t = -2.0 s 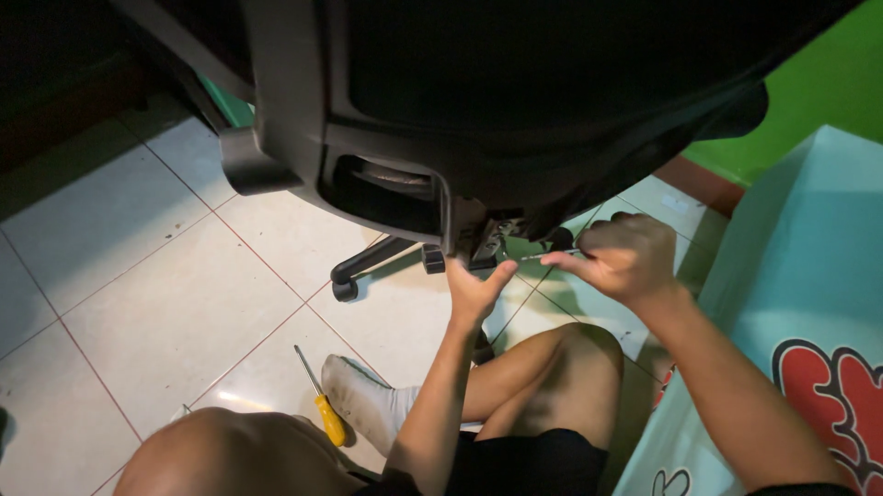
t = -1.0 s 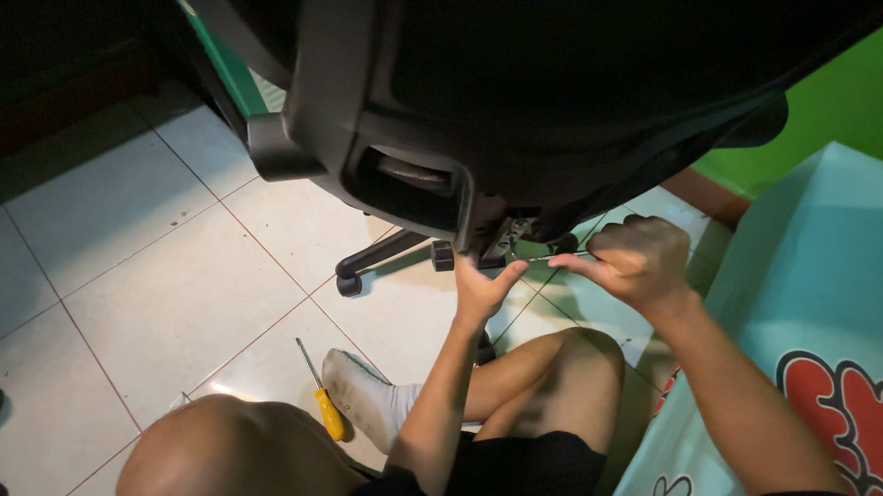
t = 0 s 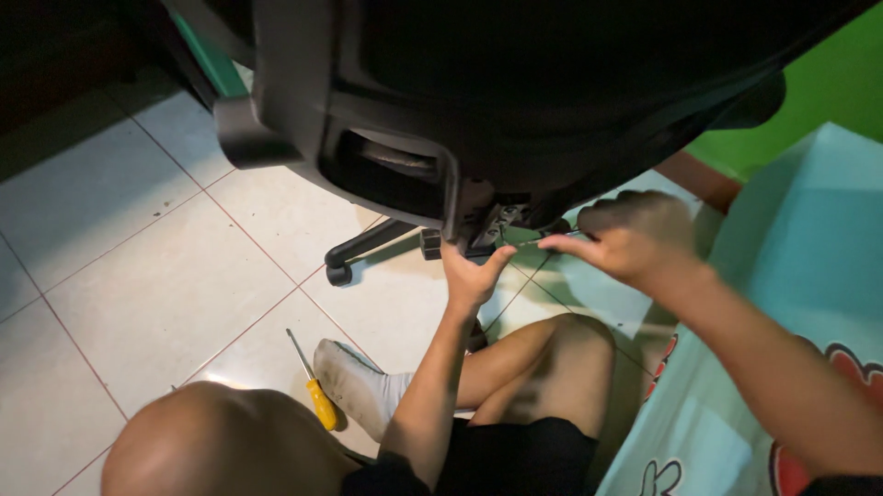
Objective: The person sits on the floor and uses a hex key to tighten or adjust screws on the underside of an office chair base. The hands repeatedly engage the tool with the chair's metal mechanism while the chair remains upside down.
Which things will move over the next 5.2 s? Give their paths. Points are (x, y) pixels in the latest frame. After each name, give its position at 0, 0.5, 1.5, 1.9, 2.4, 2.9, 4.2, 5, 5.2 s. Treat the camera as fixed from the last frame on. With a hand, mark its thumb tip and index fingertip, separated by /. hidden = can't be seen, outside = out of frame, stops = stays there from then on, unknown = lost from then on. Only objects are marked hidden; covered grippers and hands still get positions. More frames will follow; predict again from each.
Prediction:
L-shaped metal hex key: (549, 238) (552, 246) (545, 245) (545, 251) (586, 266) (555, 259) (543, 251) stops
left hand: (515, 251)/(475, 207) (511, 248)/(478, 207) (511, 247)/(477, 208) (510, 248)/(473, 208) (488, 247)/(482, 220) (506, 272)/(478, 213) (511, 264)/(489, 219) stops
right hand: (543, 253)/(608, 251) (537, 251)/(588, 257) (535, 249)/(579, 262) (538, 254)/(589, 266) (583, 268)/(630, 264) (552, 262)/(604, 260) (575, 255)/(546, 244) (581, 258)/(555, 248) (571, 258)/(537, 248)

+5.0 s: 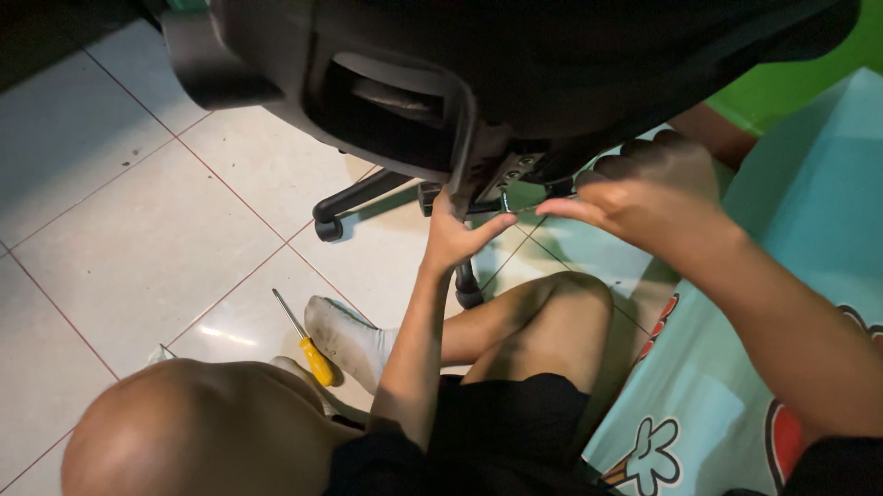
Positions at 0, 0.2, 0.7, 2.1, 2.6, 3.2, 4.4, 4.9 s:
L-shaped metal hex key: (549, 205) (548, 204) (548, 204) (563, 195) (560, 197) (556, 200) (541, 216) (529, 211)
left hand: (511, 220)/(488, 163) (512, 219)/(487, 164) (510, 219)/(487, 162) (521, 212)/(499, 173) (523, 217)/(497, 163) (525, 210)/(499, 168) (536, 215)/(507, 157) (526, 210)/(506, 168)
right hand: (591, 210)/(563, 199) (581, 210)/(544, 199) (542, 213)/(612, 208) (557, 208)/(624, 198) (557, 214)/(619, 197) (547, 205)/(609, 208) (533, 206)/(563, 217) (530, 203)/(552, 219)

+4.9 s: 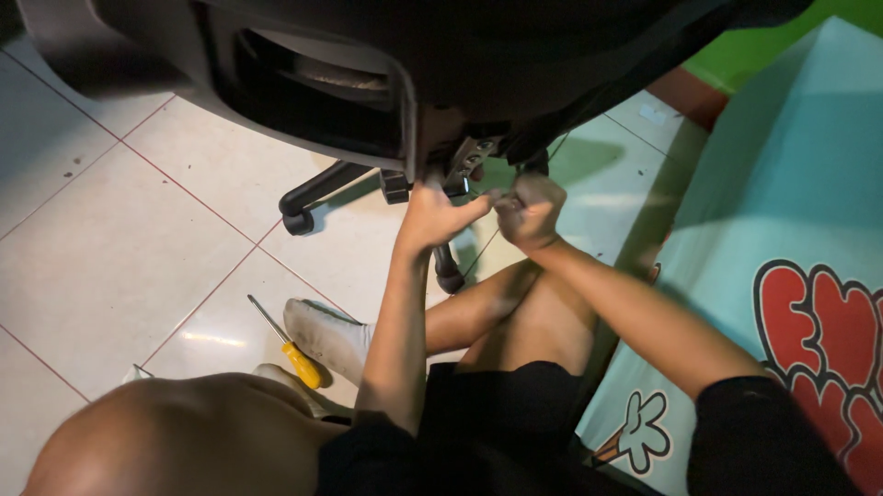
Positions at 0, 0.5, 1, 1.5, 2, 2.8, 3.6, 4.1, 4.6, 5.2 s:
L-shaped metal hex key: (494, 198) (490, 199) (492, 198) (500, 209) (508, 218) (527, 194) (526, 185) (513, 184) (508, 181) (510, 172)
left hand: (490, 198)/(468, 156) (486, 193)/(471, 148) (489, 195)/(472, 142) (520, 204)/(500, 140) (482, 187)/(461, 153) (496, 211)/(468, 142) (491, 201)/(464, 154) (484, 200)/(459, 152) (482, 199)/(458, 150) (482, 192)/(457, 143)
right hand: (493, 190)/(518, 205) (489, 189)/(515, 208) (492, 191)/(514, 209) (437, 229)/(447, 229) (512, 225)/(524, 230) (527, 200)/(572, 197) (533, 197)/(574, 178) (518, 194)/(531, 186) (550, 184)/(531, 178) (507, 167)/(561, 165)

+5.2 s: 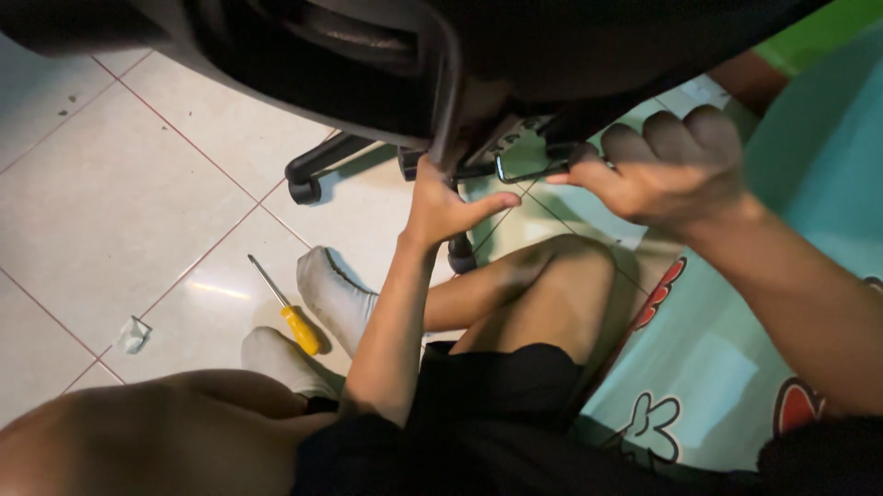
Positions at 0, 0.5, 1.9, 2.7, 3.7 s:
L-shaped metal hex key: (549, 172) (536, 190) (557, 174) (545, 219) (550, 212)
left hand: (511, 189)/(485, 128) (517, 195)/(483, 142) (521, 194)/(504, 152) (486, 163)/(487, 151) (476, 167)/(466, 172)
right hand: (547, 167)/(613, 169) (549, 185)/(574, 187) (530, 184)/(538, 172) (523, 227)/(553, 208) (527, 234)/(550, 204)

